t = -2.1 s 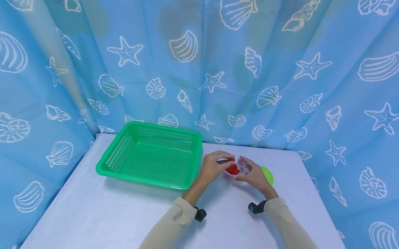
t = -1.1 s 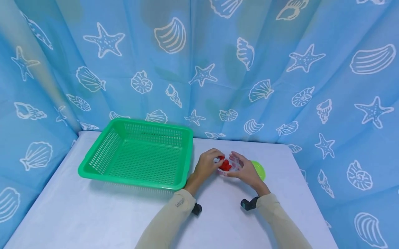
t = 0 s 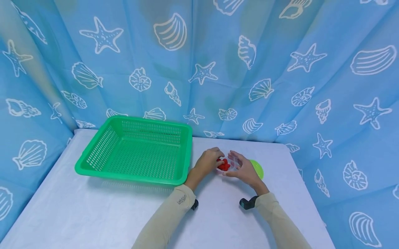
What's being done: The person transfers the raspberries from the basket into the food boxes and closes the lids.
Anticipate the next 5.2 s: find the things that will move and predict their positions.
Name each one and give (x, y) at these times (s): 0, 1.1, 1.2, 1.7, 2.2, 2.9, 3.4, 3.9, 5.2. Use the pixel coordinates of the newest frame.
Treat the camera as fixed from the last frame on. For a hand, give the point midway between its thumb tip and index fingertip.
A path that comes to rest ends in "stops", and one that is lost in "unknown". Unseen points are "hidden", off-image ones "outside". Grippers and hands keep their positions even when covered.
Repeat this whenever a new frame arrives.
lime green round lid: (255, 169) (255, 169) (255, 169) (255, 169) (255, 169) (256, 173) (261, 175) (269, 171) (240, 154)
left hand: (226, 158) (233, 151) (235, 150) (253, 164) (246, 169) (251, 164) (248, 162) (257, 168) (231, 152)
right hand: (228, 160) (231, 160) (234, 159) (262, 159) (266, 164) (268, 166) (270, 166) (275, 160) (252, 151)

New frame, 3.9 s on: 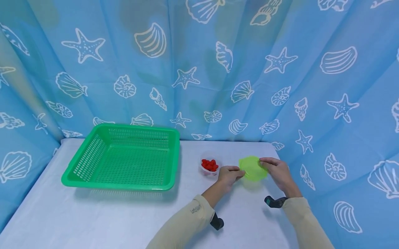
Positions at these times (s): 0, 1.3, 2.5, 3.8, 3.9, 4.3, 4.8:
lime green round lid: (253, 168) (225, 153) (211, 160) (212, 162) stops
left hand: (244, 167) (218, 152) (202, 156) (203, 156) (203, 156) (204, 157) (207, 158)
right hand: (261, 158) (238, 151) (223, 151) (225, 157) stops

